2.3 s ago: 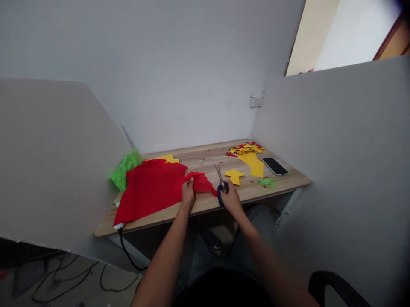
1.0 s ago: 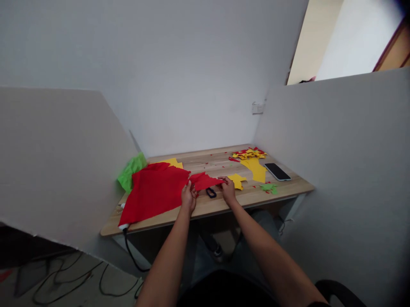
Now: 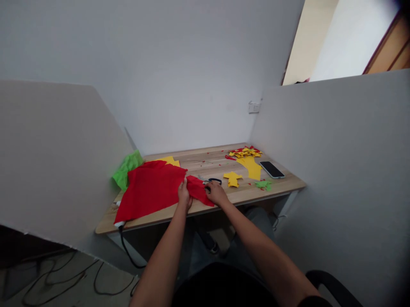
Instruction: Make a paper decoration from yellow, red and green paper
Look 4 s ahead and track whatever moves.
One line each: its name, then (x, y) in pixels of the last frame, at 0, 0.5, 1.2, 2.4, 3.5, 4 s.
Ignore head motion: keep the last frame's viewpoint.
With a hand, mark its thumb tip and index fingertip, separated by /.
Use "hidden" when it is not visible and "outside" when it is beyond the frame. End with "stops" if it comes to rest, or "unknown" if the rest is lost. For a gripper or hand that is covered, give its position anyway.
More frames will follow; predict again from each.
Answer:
blue-handled scissors: (210, 182) (206, 183) (223, 188) (216, 230) (217, 226) (215, 224)
small red paper sheet: (198, 189) (199, 191) (205, 190) (202, 198) stops
left hand: (187, 178)/(189, 180) (188, 178)/(190, 178) (197, 177)/(196, 176) (204, 220)/(207, 205) stops
right hand: (207, 191)/(204, 188) (210, 188)/(211, 182) (228, 193)/(223, 192) (211, 218)/(213, 227) (213, 219)/(216, 227) (207, 218)/(211, 223)

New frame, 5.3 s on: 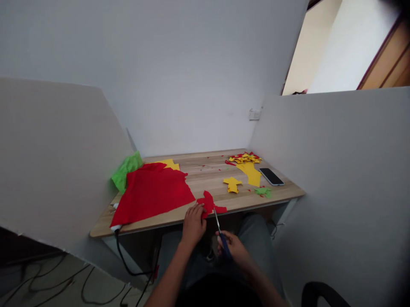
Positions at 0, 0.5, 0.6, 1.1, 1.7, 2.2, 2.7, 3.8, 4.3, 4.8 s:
blue-handled scissors: (222, 236) (219, 235) (218, 232) (216, 226) (226, 220) (220, 224) stops
small red paper sheet: (207, 204) (204, 205) (204, 204) (204, 205) (206, 208) (206, 212) (206, 212) (205, 210) (205, 214) (207, 213)
left hand: (200, 220)/(206, 212) (199, 225)/(206, 214) (199, 226)/(206, 214) (200, 227)/(207, 214) (200, 209)/(202, 207) (205, 200)/(206, 192) (208, 199)/(206, 195) (211, 197)/(203, 199) (210, 197)/(206, 199) (204, 205)/(205, 202)
right hand: (218, 237)/(216, 236) (212, 229)/(212, 237) (212, 229)/(213, 235) (208, 219)/(211, 221) (219, 214)/(222, 216) (214, 221)/(216, 224) (214, 221)/(216, 225) (214, 222)/(216, 226) (214, 217)/(216, 223) (213, 217)/(215, 221)

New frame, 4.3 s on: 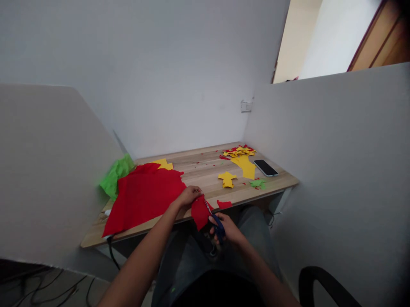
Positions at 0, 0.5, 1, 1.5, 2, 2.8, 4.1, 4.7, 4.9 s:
blue-handled scissors: (216, 223) (216, 222) (225, 220) (224, 225) (221, 228) (223, 217) (220, 231) stops
small red paper sheet: (201, 211) (203, 211) (197, 205) (198, 201) (199, 203) (197, 201) (200, 206) (197, 204) (197, 204)
left hand: (205, 194)/(202, 197) (199, 203)/(200, 200) (193, 200)/(195, 198) (201, 219)/(206, 207) (196, 223)/(205, 211) (196, 222)/(204, 209) (194, 218)/(200, 205) (208, 237)/(215, 240) (224, 262)/(228, 272)
right hand: (209, 215)/(211, 220) (208, 215)/(211, 219) (218, 217)/(219, 218) (216, 223)/(220, 223) (214, 225)/(217, 229) (216, 215)/(215, 217) (213, 228)/(212, 227) (217, 228)/(216, 232) (217, 230)/(216, 233)

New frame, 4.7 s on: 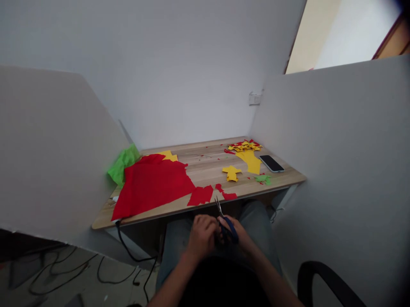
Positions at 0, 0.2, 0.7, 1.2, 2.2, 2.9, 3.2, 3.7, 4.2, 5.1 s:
left hand: (211, 227)/(217, 230) (226, 251)/(229, 260) (200, 219)/(205, 200) (200, 220)/(205, 203) (203, 205)/(205, 203) (201, 202)/(204, 201) stops
right hand: (220, 219)/(218, 223) (220, 220)/(219, 224) (219, 220)/(217, 222) (218, 218)/(218, 222) (220, 218)/(222, 224) (214, 216)/(216, 222) (211, 218)/(214, 220) (219, 218)/(220, 225) stops

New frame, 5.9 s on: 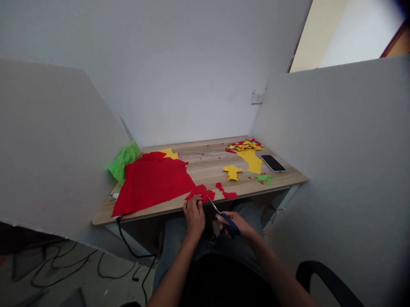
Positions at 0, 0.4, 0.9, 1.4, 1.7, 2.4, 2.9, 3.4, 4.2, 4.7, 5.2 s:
blue-handled scissors: (224, 218) (224, 218) (228, 221) (223, 217) (218, 215) (214, 216) (215, 217) (223, 216) (228, 210) (240, 213) (233, 217)
small red paper sheet: (200, 193) (200, 193) (200, 193) (202, 195) (202, 195) (200, 197) (201, 196) (202, 195) (206, 199) (207, 193) (207, 194)
left hand: (199, 201)/(201, 198) (199, 202)/(201, 199) (200, 203)/(203, 200) (200, 202)/(201, 196) (203, 208)/(203, 198) (202, 211)/(204, 200) (201, 212)/(204, 200) (202, 212)/(206, 199) (205, 190)/(203, 189) (213, 177)/(210, 180) (214, 182)/(210, 187)
right hand: (217, 217)/(217, 221) (218, 217)/(215, 219) (221, 219)/(220, 223) (219, 210)/(217, 216) (215, 205)/(210, 212) (210, 205)/(208, 214) (206, 210)/(209, 217) (219, 208)/(215, 214) (218, 208)/(221, 207) (228, 217)/(222, 200) (218, 223)/(214, 205)

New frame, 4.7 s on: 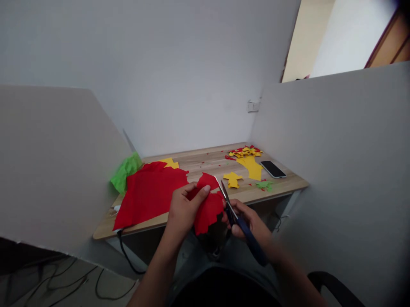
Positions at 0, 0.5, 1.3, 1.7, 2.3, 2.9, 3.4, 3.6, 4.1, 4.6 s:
blue-handled scissors: (240, 223) (233, 226) (229, 225) (236, 224) (234, 227) (232, 232) (233, 228) (230, 224) (230, 225) (236, 210)
small red paper sheet: (207, 203) (206, 204) (205, 206) (204, 205) (202, 206) (202, 208) (201, 208) (201, 210) (201, 212) (203, 206)
left hand: (212, 188)/(210, 190) (213, 192)/(209, 197) (211, 194)/(208, 200) (209, 193)/(205, 198) (207, 193)/(204, 198) (208, 196)/(203, 205) (208, 197)/(201, 207) (210, 200)/(200, 209) (210, 201)/(200, 212) (199, 188)/(202, 191)
right hand: (228, 227)/(222, 210) (218, 233)/(214, 215) (214, 235)/(213, 213) (226, 229)/(220, 216) (222, 232)/(218, 216) (217, 237)/(215, 216) (222, 233)/(218, 215) (215, 231)/(214, 214) (215, 232)/(214, 213) (224, 208)/(225, 201)

